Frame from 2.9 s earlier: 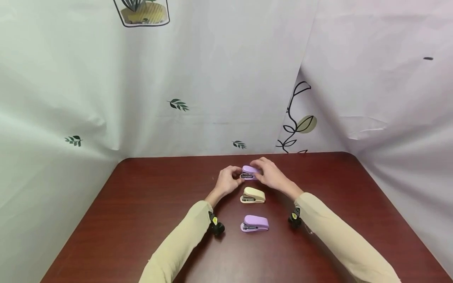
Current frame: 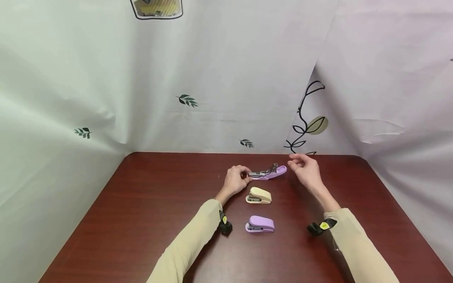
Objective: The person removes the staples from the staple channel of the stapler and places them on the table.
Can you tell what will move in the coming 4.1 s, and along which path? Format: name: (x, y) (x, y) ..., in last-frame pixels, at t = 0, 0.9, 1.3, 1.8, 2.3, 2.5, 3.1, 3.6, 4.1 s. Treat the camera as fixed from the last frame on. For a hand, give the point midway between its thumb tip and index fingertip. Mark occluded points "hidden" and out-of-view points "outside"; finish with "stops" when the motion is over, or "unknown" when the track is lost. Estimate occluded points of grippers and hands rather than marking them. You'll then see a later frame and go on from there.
purple mini stapler: (268, 174) (256, 176) (255, 176) (254, 177) (257, 176) (260, 177) (266, 175) stops
silver strip of staples: (253, 174) (253, 174) (252, 174) (251, 174) (255, 171) (261, 165) (290, 166) (287, 177) (287, 178)
right hand: (286, 163) (255, 177) (254, 176) (252, 174) (255, 171) (263, 166) (293, 167) (290, 177) (290, 178)

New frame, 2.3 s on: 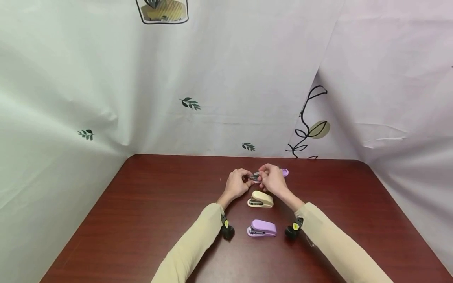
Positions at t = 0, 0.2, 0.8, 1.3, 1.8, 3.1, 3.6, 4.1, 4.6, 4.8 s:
purple mini stapler: (259, 179) (262, 180) (269, 178) stops
silver strip of staples: (257, 174) (263, 168) (292, 170) (289, 181) stops
left hand: (251, 181) (251, 182) (251, 182) (251, 182) (251, 182) (250, 181) (246, 182) (252, 204) stops
right hand: (257, 174) (265, 169) (296, 170) (292, 181) (292, 182) (293, 185) (274, 191) (254, 198) stops

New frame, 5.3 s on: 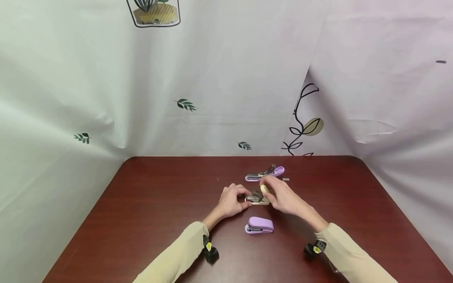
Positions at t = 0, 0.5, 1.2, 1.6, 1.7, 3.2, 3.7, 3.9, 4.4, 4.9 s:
right hand: (261, 192) (269, 191) (279, 194) (282, 197) (282, 197) (251, 202) (250, 202) stops

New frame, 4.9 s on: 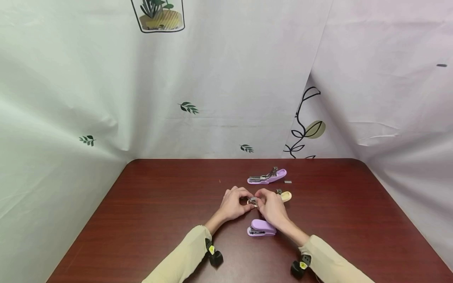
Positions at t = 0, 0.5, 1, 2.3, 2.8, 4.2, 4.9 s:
silver strip of staples: (253, 200) (257, 195) (262, 192) (297, 188) (301, 197) (294, 204) (295, 205)
right hand: (254, 201) (256, 198) (262, 194) (299, 190) (303, 200) (296, 206) (300, 203)

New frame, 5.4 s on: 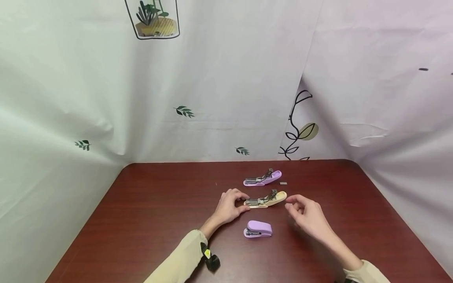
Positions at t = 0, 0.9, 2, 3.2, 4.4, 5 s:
purple mini stapler: (258, 229) (256, 229) (254, 228) (264, 229) (268, 229) (269, 229)
left hand: (247, 206) (247, 234) (250, 237) stops
right hand: (285, 207) (252, 228) (250, 229) (272, 226) (285, 229) (285, 230)

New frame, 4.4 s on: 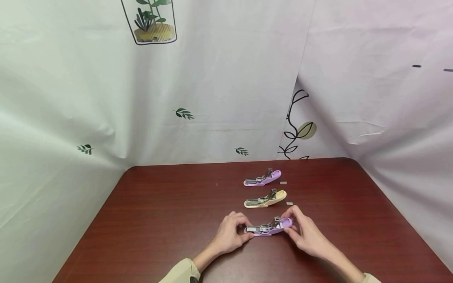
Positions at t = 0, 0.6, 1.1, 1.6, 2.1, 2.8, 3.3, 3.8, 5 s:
right hand: (284, 227) (285, 228) (286, 224) (258, 237) (253, 237) (251, 233) stops

